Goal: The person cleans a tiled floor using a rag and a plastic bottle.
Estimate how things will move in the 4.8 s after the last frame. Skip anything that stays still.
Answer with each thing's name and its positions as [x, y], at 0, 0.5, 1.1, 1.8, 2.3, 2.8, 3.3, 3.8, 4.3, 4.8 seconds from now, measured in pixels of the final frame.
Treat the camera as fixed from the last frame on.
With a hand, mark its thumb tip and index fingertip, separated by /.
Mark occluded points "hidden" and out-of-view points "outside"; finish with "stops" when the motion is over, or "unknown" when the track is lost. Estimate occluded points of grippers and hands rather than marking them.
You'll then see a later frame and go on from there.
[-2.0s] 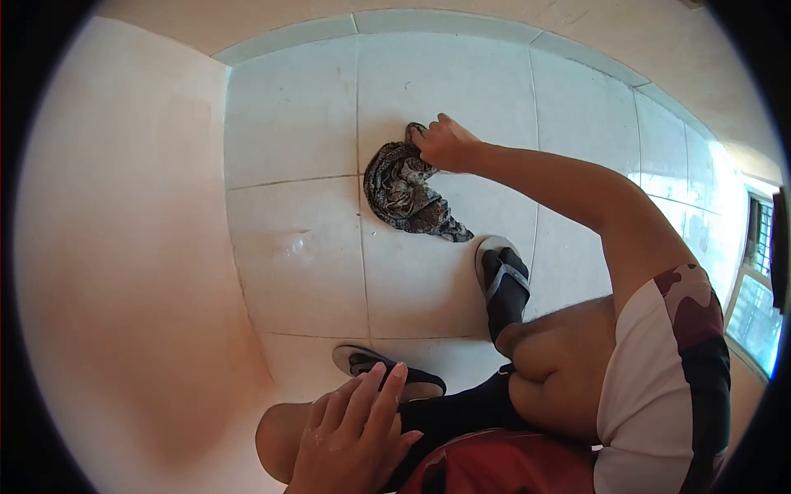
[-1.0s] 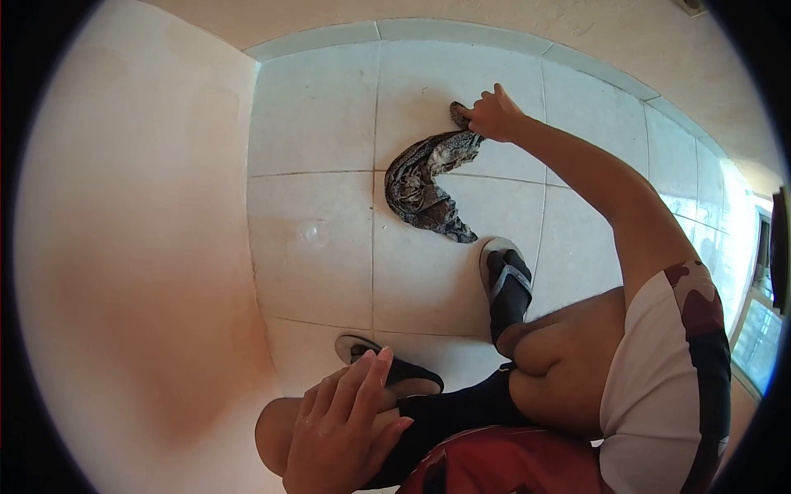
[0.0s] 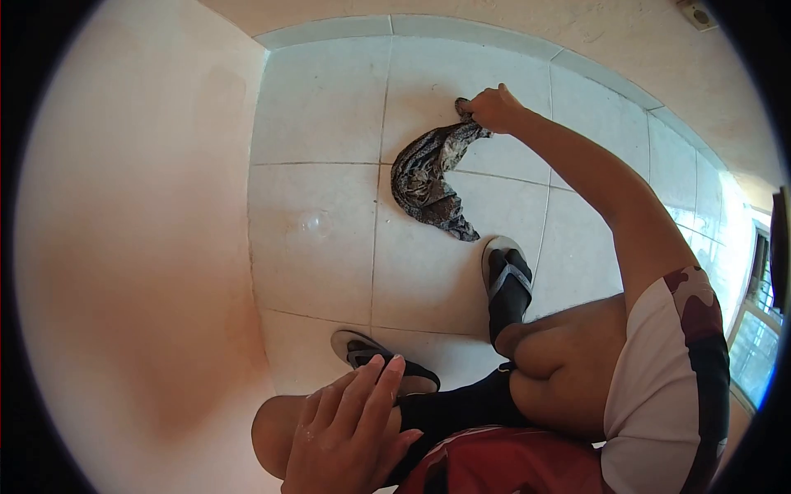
dark patterned rag: [420, 177] [425, 174] [426, 173] [423, 171] [423, 171] [424, 168] [439, 158] [434, 162] [440, 158] [439, 156]
left hand: [412, 430]/[397, 365] [409, 440]/[384, 383] [411, 427]/[395, 364] [375, 429]/[342, 372] [388, 423]/[377, 360] [368, 395]/[339, 335] [398, 417]/[386, 351] [358, 421]/[324, 365] [375, 412]/[359, 350] [376, 398]/[356, 336]
right hand: [479, 115]/[464, 111] [473, 116]/[453, 107] [498, 119]/[481, 113] [441, 79]/[441, 76] [496, 115]/[489, 108] [450, 64]/[450, 62] [526, 109]/[529, 112] [464, 70]/[470, 70] [509, 106]/[499, 94] [498, 84]/[490, 76]

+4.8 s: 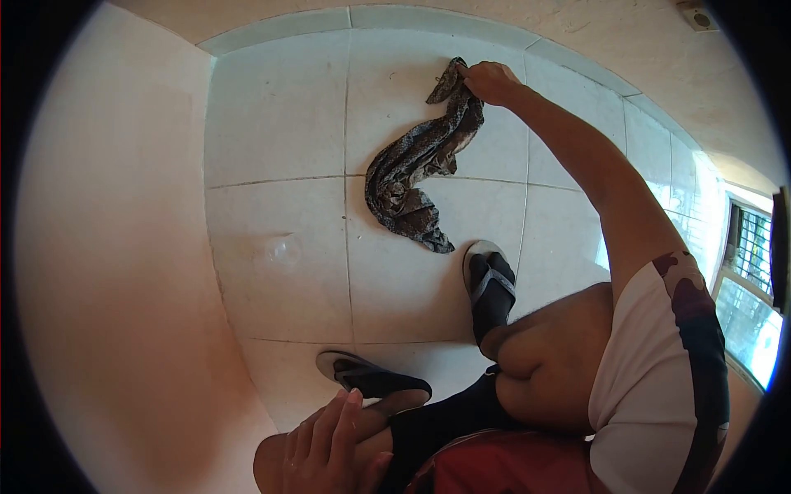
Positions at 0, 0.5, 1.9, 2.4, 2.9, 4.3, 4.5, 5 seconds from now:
left hand: [387, 451]/[357, 398] [394, 450]/[363, 398] [382, 449]/[355, 393] [370, 458]/[332, 409] [387, 456]/[359, 406] [379, 457]/[348, 405] [381, 455]/[353, 402] [380, 448]/[350, 397]
right hand: [470, 77]/[459, 68] [468, 80]/[456, 67] [489, 97]/[475, 79] [465, 76]/[450, 57] [499, 98]/[479, 78] [494, 90]/[469, 71] [498, 96]/[473, 75] [487, 87]/[462, 68]

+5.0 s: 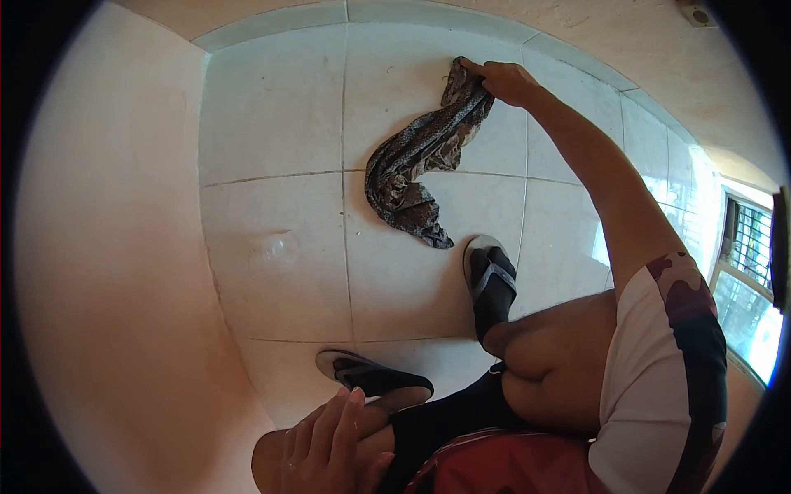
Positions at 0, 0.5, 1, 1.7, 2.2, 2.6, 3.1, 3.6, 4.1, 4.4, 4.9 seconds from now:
left hand: [389, 450]/[357, 397] [387, 457]/[350, 409] [399, 452]/[370, 401] [400, 453]/[368, 401] [387, 465]/[357, 414] [370, 488]/[353, 454] outside/[395, 479] outside/[377, 488] outside outside outside/[375, 493]
right hand: [486, 81]/[461, 61] [466, 72]/[440, 53] [500, 91]/[475, 69] [498, 91]/[473, 67] [392, 70]/[393, 59] [299, 211]/[295, 209] [297, 267]/[289, 251] [272, 266]/[279, 252] [261, 256]/[273, 252] [274, 266]/[285, 245] [283, 267]/[296, 244]

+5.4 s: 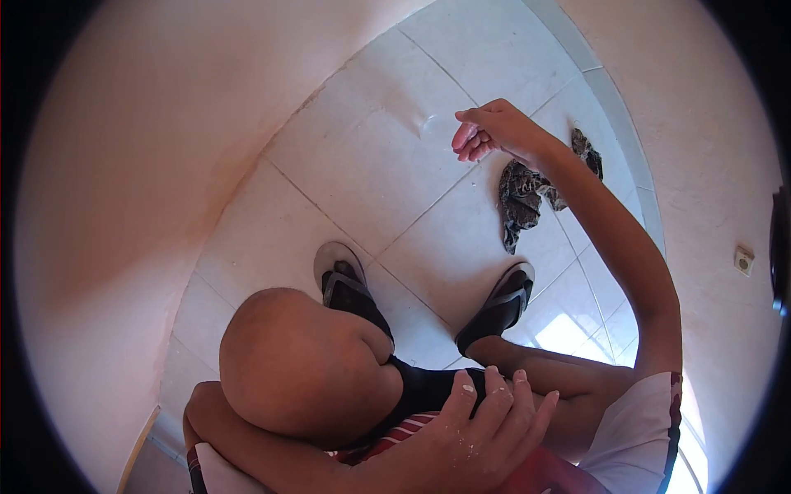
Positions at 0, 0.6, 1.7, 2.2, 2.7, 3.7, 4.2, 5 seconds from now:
dark patterned rag: [528, 188] [528, 188] [528, 188] [561, 239] [567, 243] [560, 244] [572, 256] [552, 272]
left hand: [511, 437]/[538, 397] [488, 359]/[515, 287] [292, 97]/[289, 78] [311, 158]/[310, 140] [362, 159]/[359, 141] [367, 190]/[367, 179] [377, 181]/[356, 191] [371, 179]/[352, 187]
right hand: [458, 115]/[460, 145] [706, 256]/[689, 259] [569, 188]/[596, 185] [588, 257]/[594, 250] [611, 265]/[614, 258] [583, 276]/[590, 265] [605, 265]/[609, 258] [590, 300]/[594, 295]

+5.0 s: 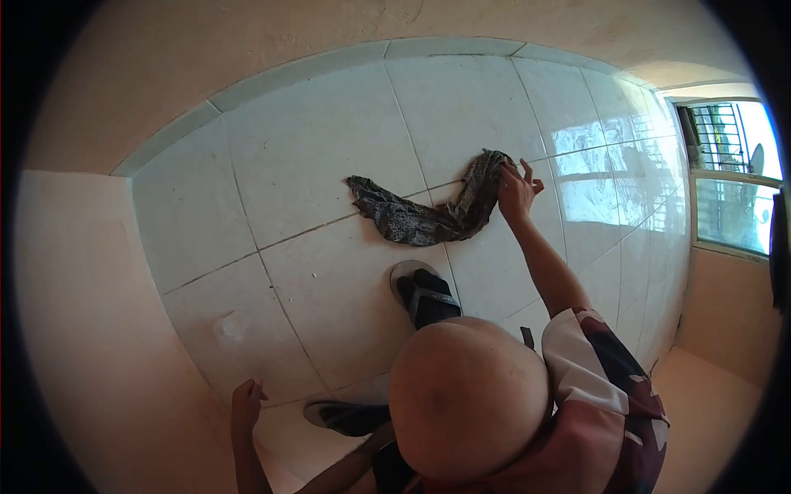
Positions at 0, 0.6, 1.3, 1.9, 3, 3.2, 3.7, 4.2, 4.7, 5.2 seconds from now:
dark patterned rag: [439, 217] [452, 196] [472, 186] [478, 173] [450, 171] [468, 162] [426, 165] [437, 145] [413, 157] [413, 157]
left hand: [258, 381]/[260, 395] [268, 388]/[267, 399] [263, 387]/[266, 394] [266, 376]/[270, 385] [270, 376]/[273, 384] [264, 381]/[268, 387] [274, 387]/[276, 393] [282, 388]/[283, 394] [276, 388]/[279, 394] [273, 388]/[276, 394]
right hand: [501, 177]/[499, 169] [525, 171]/[524, 160] [527, 135]/[524, 133] [510, 108]/[508, 105] [412, 133]/[407, 127] [480, 108]/[480, 98] [390, 138]/[379, 130] [381, 122]/[381, 115] [391, 123]/[387, 114] [389, 131]/[384, 122]

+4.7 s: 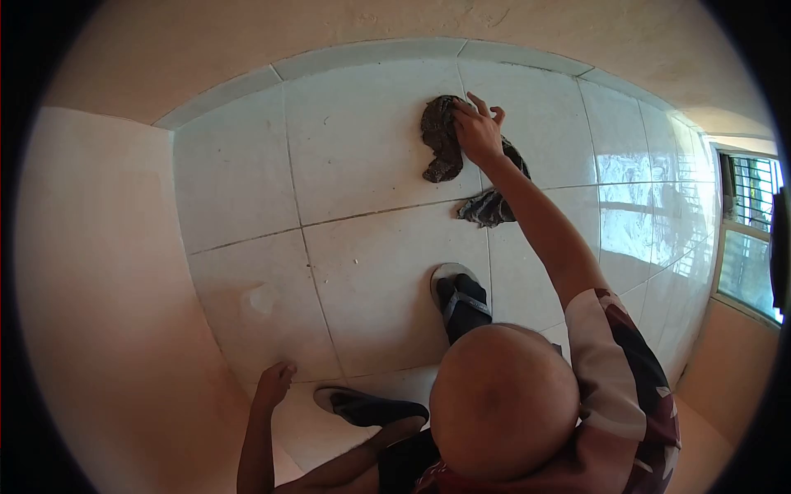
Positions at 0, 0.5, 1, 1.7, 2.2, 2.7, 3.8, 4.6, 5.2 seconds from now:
dark patterned rag: [476, 161] [476, 160] [476, 158] [470, 156] [471, 160] [465, 161] [453, 182] [430, 189] [379, 220]
left hand: [292, 367]/[293, 372] [289, 366]/[289, 372] [289, 361]/[287, 368] [289, 355]/[287, 360] [283, 347]/[285, 357] [286, 351]/[286, 360] [294, 361]/[289, 362] [274, 344]/[266, 333] [286, 305]/[248, 290]
right hand: [457, 123]/[454, 113] [454, 131]/[450, 121] [452, 120]/[447, 107] [454, 120]/[449, 104] [457, 131]/[451, 112] [453, 124]/[451, 109] [387, 174]/[387, 169] [377, 213]/[373, 211] [361, 221]/[353, 203]

